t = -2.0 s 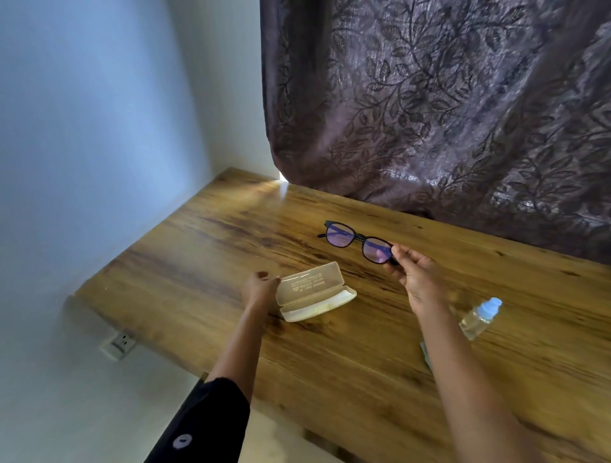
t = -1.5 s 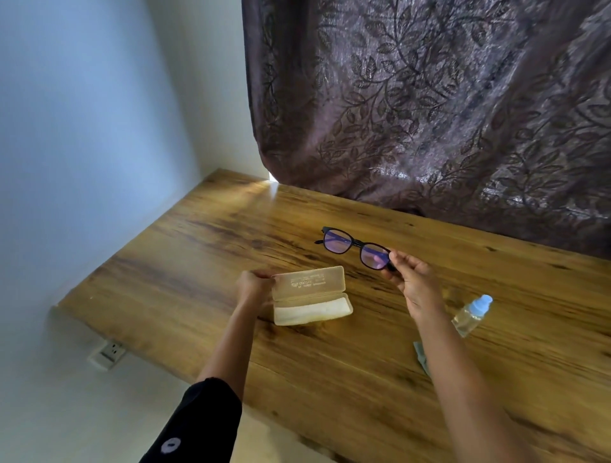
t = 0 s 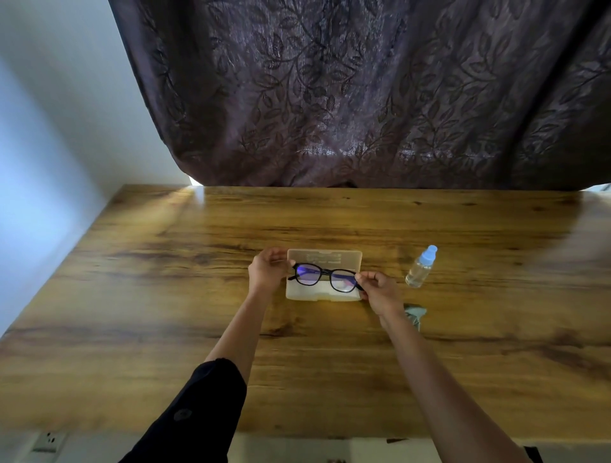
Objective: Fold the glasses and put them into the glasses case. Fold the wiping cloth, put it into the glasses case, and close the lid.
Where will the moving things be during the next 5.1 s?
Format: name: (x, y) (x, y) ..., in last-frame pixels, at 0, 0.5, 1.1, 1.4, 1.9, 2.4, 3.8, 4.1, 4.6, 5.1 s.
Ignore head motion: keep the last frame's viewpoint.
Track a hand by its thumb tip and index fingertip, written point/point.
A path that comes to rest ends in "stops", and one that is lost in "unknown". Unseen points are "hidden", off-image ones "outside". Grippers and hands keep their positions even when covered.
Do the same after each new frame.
gray-green wiping cloth: (414, 316) (414, 316) (414, 316) (414, 316) (414, 316) (414, 316) (414, 316) (414, 316) (427, 327) (409, 223)
left hand: (292, 263)/(287, 253) (284, 278)/(291, 266) (284, 282)/(289, 273) (284, 281)/(288, 273) (288, 282)/(286, 276) (292, 286)/(287, 278) (371, 271)/(371, 262) (398, 305)/(400, 294) (400, 313)/(398, 307) (367, 210)/(375, 210)
right hand: (356, 273)/(356, 274) (355, 272)/(355, 272) (348, 279)/(354, 274) (348, 283)/(355, 276) (348, 283)/(360, 278) (348, 282)/(357, 277) (417, 282)/(411, 279) (435, 308)/(429, 305) (412, 309)/(415, 310) (394, 218)/(396, 214)

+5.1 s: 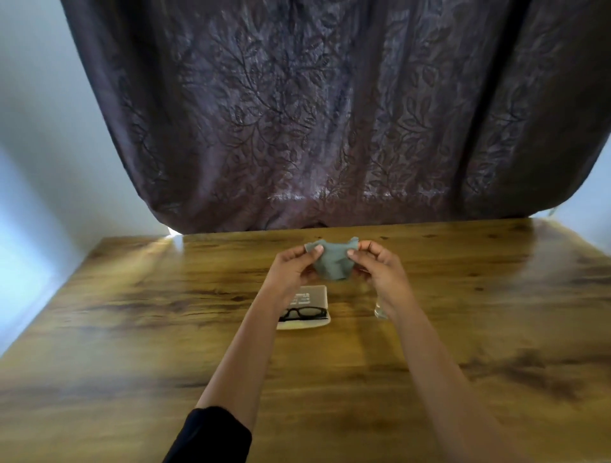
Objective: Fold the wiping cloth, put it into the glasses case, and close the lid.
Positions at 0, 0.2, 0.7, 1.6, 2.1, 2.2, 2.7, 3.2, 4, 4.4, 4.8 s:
gray-green wiping cloth: (334, 259) (318, 239) (318, 236) (347, 225) (344, 237) (346, 238) (348, 235) (349, 231) (343, 232) (343, 234) (338, 244)
left hand: (323, 249)/(330, 248) (312, 224)/(320, 224) (322, 223)/(322, 220) (328, 216)/(335, 229) (334, 230)/(335, 227) (334, 228)/(336, 230) (325, 233)/(336, 220) (332, 215)/(335, 229) (333, 223)/(333, 218) (330, 227)/(332, 227) (326, 233)/(328, 239)
right hand: (346, 254)/(347, 250) (339, 235)/(335, 232) (318, 237)/(322, 236) (335, 218)/(338, 212) (339, 232)/(338, 224) (340, 233)/(338, 224) (358, 232)/(350, 226) (362, 226)/(358, 230) (348, 219)/(341, 221) (346, 225)/(345, 222) (338, 233)/(338, 228)

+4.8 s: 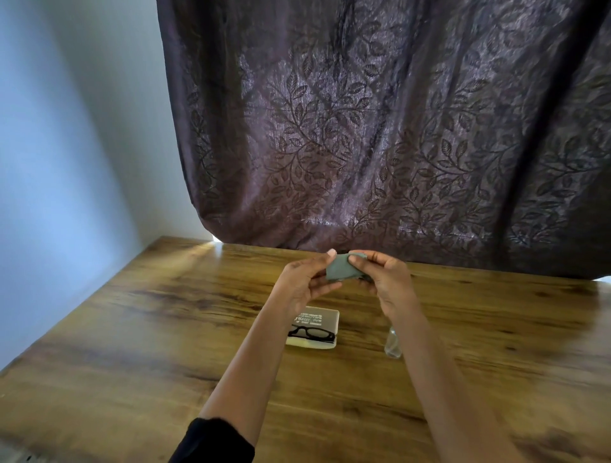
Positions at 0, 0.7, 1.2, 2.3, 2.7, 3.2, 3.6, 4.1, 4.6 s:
translucent plastic glasses case: (310, 327) (310, 327) (310, 327) (308, 329) (308, 329) (308, 328) (307, 328) (302, 317) (307, 317)
gray-green wiping cloth: (345, 267) (319, 279) (313, 292) (308, 320) (305, 332) (310, 336) (312, 337) (307, 324) hidden
left hand: (335, 255)/(338, 261) (311, 272)/(309, 271) (303, 283)/(300, 284) (283, 306)/(285, 303) (283, 306)/(285, 302) (282, 307)/(283, 303) (282, 305)/(284, 302) (275, 289)/(284, 296) (290, 302)/(294, 294)
right hand: (348, 258)/(348, 253) (316, 275)/(321, 272) (310, 290)/(312, 285) (307, 317)/(312, 311) (309, 326)/(309, 322) (312, 330)/(327, 323) (347, 322)/(348, 320) (333, 327)/(341, 310) (331, 314)/(334, 310)

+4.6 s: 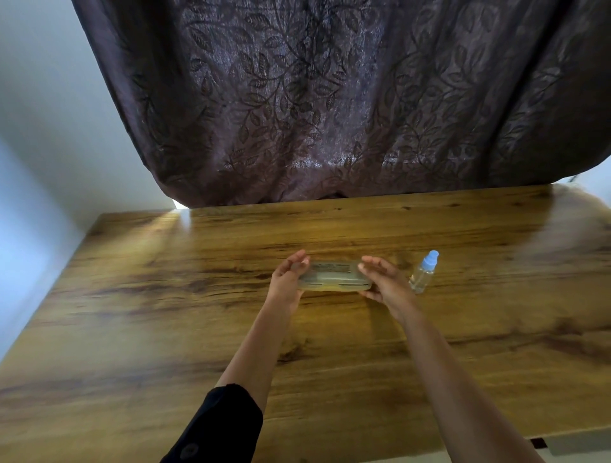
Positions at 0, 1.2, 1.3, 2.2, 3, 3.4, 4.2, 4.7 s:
translucent plastic glasses case: (334, 276) (346, 292) (349, 298) (362, 313) stops
small clear spray bottle with blue cap: (423, 272) (423, 272) (423, 272) (423, 272) (423, 272) (422, 272) (411, 292) (410, 295)
left hand: (309, 264)/(309, 254) (314, 281)/(307, 282) (314, 286)/(308, 285) (330, 287)/(320, 279) (426, 264)/(417, 252) (426, 260)/(420, 253) (399, 279)/(403, 275) (400, 285)/(403, 280)
right hand: (358, 267)/(358, 262) (368, 286)/(377, 278) (370, 290)/(376, 282) (409, 292)/(405, 289) (435, 284)/(436, 263) (421, 283)/(423, 266) (417, 304)/(416, 281) (418, 309)/(414, 286)

